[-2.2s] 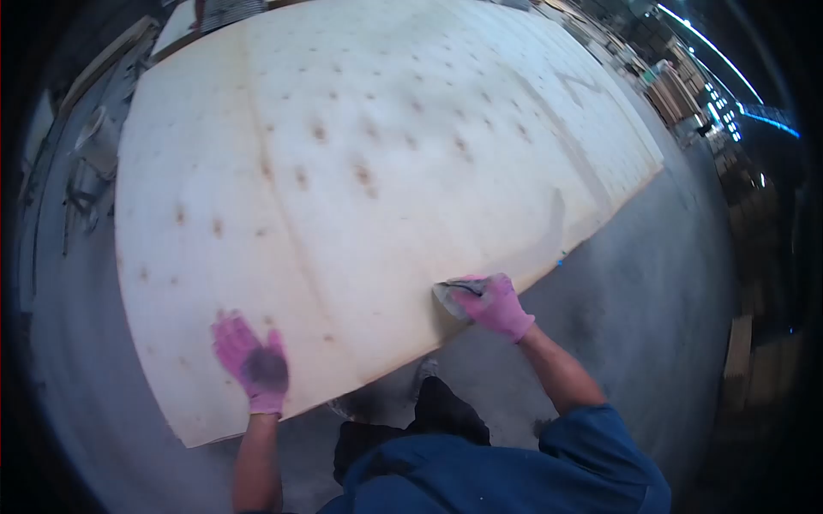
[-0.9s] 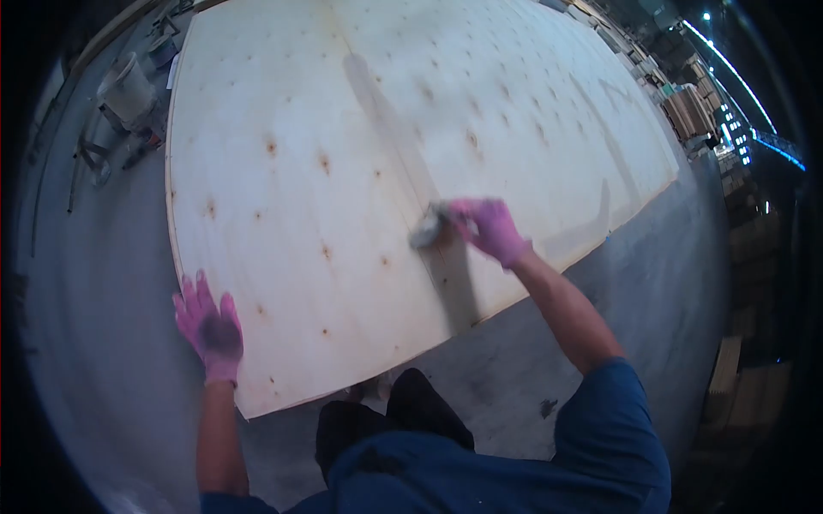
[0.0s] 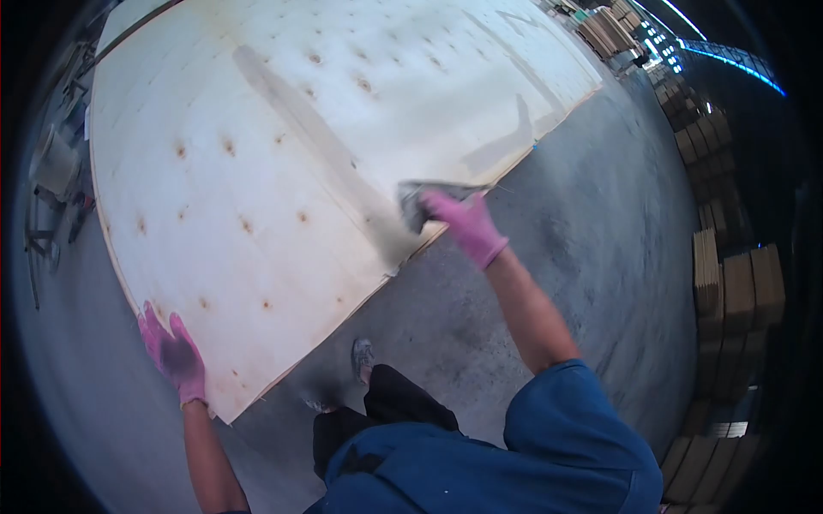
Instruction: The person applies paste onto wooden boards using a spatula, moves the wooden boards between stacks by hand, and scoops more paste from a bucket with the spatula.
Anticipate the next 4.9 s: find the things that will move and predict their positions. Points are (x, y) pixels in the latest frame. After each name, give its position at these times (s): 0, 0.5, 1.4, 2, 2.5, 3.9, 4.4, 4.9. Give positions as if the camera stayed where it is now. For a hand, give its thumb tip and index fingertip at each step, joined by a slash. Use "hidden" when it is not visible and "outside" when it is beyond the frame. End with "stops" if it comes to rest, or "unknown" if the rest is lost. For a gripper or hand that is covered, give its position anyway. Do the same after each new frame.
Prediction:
metal putty spatula: (419, 203) (444, 189) (289, 236) (323, 164) (277, 206) (111, 287) (87, 158) (130, 34)
left hand: (171, 318)/(147, 304) (171, 318)/(146, 304) (179, 339)/(147, 312) (177, 339)/(148, 311) (174, 341)/(149, 312) (71, 347)/(70, 331) (72, 292)/(76, 290) (56, 238)/(58, 244)
right hand: (427, 196)/(417, 190) (444, 182)/(449, 185) (291, 238)/(293, 231) (325, 163)/(339, 154) (290, 205)/(289, 200) (108, 278)/(115, 270) (87, 151)/(92, 148) (132, 26)/(137, 26)

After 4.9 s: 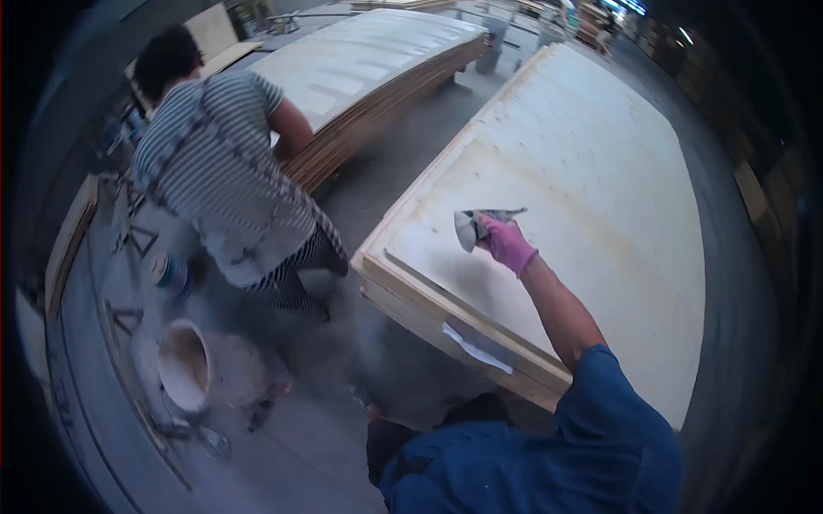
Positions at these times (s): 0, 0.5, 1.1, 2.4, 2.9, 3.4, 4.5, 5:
metal putty spatula: (472, 227) (447, 196) (381, 238) (452, 228) (476, 248) (465, 248) (549, 197) (614, 227)
left hand: (356, 481)/(361, 483) (290, 368)/(294, 368) (315, 281)/(322, 283) (332, 227)/(340, 228) (275, 203)/(286, 204) (330, 179)/(343, 182) (521, 123)/(529, 116) (521, 122)/(532, 114)
right hand: (478, 216)/(475, 214) (445, 192)/(456, 193) (386, 234)/(387, 234) (461, 230)/(457, 220) (486, 244)/(482, 240) (469, 247)/(474, 246) (557, 196)/(566, 202) (619, 219)/(625, 232)

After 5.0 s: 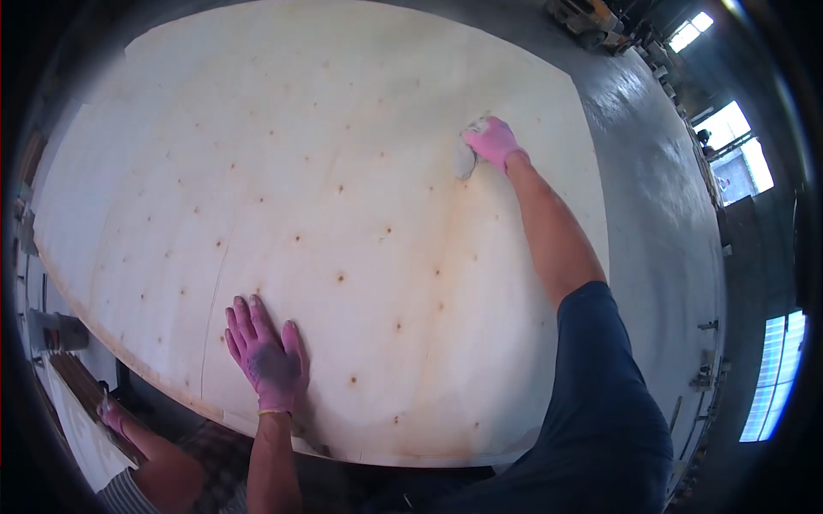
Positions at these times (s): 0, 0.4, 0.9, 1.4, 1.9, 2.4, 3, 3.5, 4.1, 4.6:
metal putty spatula: (469, 146) (440, 269) (428, 373) (327, 450) (287, 151) (224, 216) (188, 398) (116, 321) (98, 313) (98, 347)
left hand: (283, 325)/(250, 298) (290, 332)/(253, 304) (171, 330)/(153, 307) (180, 334)/(158, 309) (152, 265)/(138, 238) (151, 265)/(138, 241) (120, 404)/(122, 387) (116, 382)/(120, 369) (99, 365)/(106, 361) (94, 360)/(100, 356)
right hand: (465, 136)/(474, 129) (446, 282)/(448, 264) (429, 374)/(437, 359) (327, 457)/(334, 448) (294, 136)/(298, 138) (220, 220)/(234, 209) (196, 417)/(187, 396) (114, 325)/(121, 318) (97, 314)/(98, 304) (96, 347)/(101, 344)

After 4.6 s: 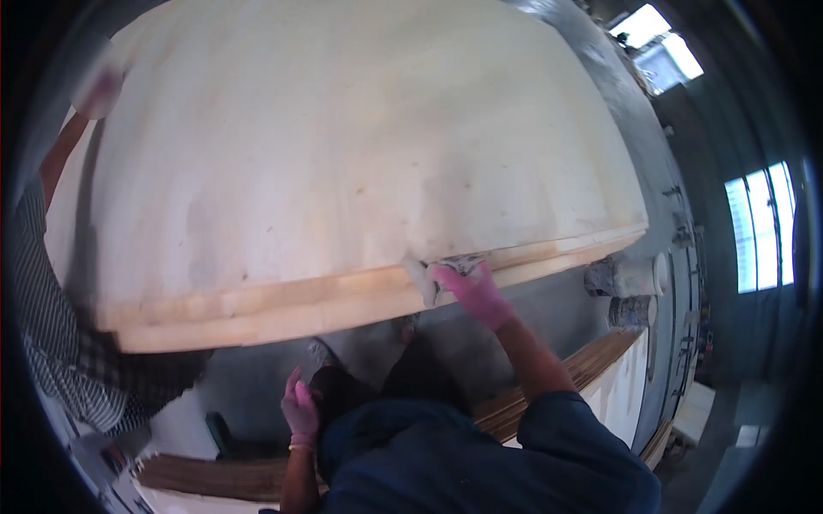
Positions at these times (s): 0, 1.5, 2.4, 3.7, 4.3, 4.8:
metal putty spatula: (428, 275) (458, 243) (302, 281) (106, 257) (518, 291) (647, 310)
left hand: (299, 382)/(301, 370) (356, 381)/(356, 371) (337, 429)/(337, 419) (241, 444)/(242, 437) (397, 321)/(387, 293) (486, 166)/(477, 146)
right hand: (434, 272)/(432, 266) (457, 254)/(458, 237) (303, 286)/(301, 265) (100, 244)/(100, 234) (532, 274)/(520, 265) (652, 312)/(652, 309)

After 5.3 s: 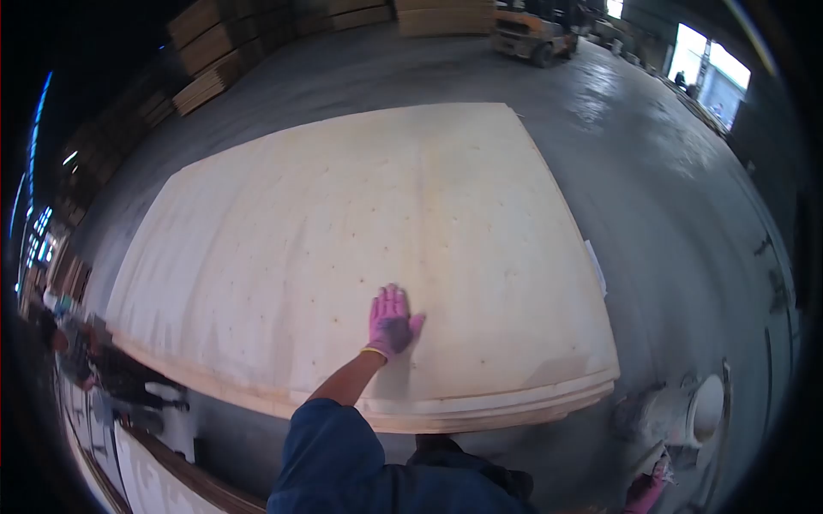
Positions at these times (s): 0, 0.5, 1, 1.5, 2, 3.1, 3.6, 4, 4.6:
metal putty spatula: (664, 464) (748, 379) hidden hidden hidden hidden hidden hidden hidden
large pale plywood board: (341, 244) (341, 244) (341, 244) (395, 222) (360, 257) (426, 352) (424, 343) outside outside
left hand: (419, 316)/(398, 290) (538, 380)/(526, 357) (576, 379)/(560, 354) (609, 341)/(592, 328) (560, 408)/(535, 425) (595, 497)/(594, 500) (562, 461)/(558, 458) (570, 486)/(568, 474) (596, 499)/(592, 489)
right hand: (650, 471)/(660, 457) (755, 378)/(753, 376) (685, 354)/(679, 354) (579, 315)/(572, 297) (565, 377)/(554, 370) (592, 230)/(590, 218) (620, 206)/(606, 193) unknown

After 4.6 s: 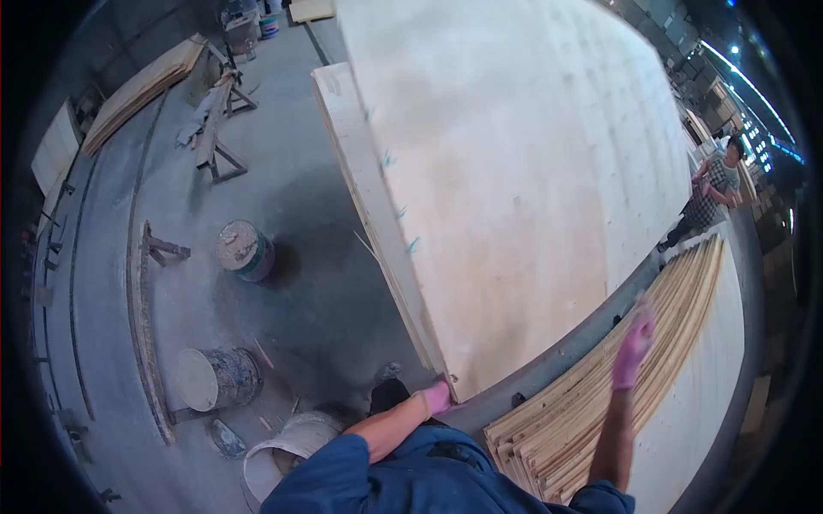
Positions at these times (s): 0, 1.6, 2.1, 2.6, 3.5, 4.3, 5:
metal putty spatula: hidden hidden (356, 487) (338, 488) (340, 506) (406, 149) (369, 103)
large pale plywood board: (547, 161) (576, 245) stops
left hand: (455, 377)/(468, 387) (405, 257)/(398, 266) (360, 481)/(374, 475) (345, 484)/(350, 477) (361, 482)/(371, 474) (380, 113)/(392, 98) (313, 96)/(318, 92)
right hand: (642, 314)/(643, 297) (344, 480)/(341, 481) (354, 485)/(347, 484) (341, 488)/(337, 486) (334, 511)/(345, 511) (390, 158)/(402, 143) (373, 101)/(378, 101)

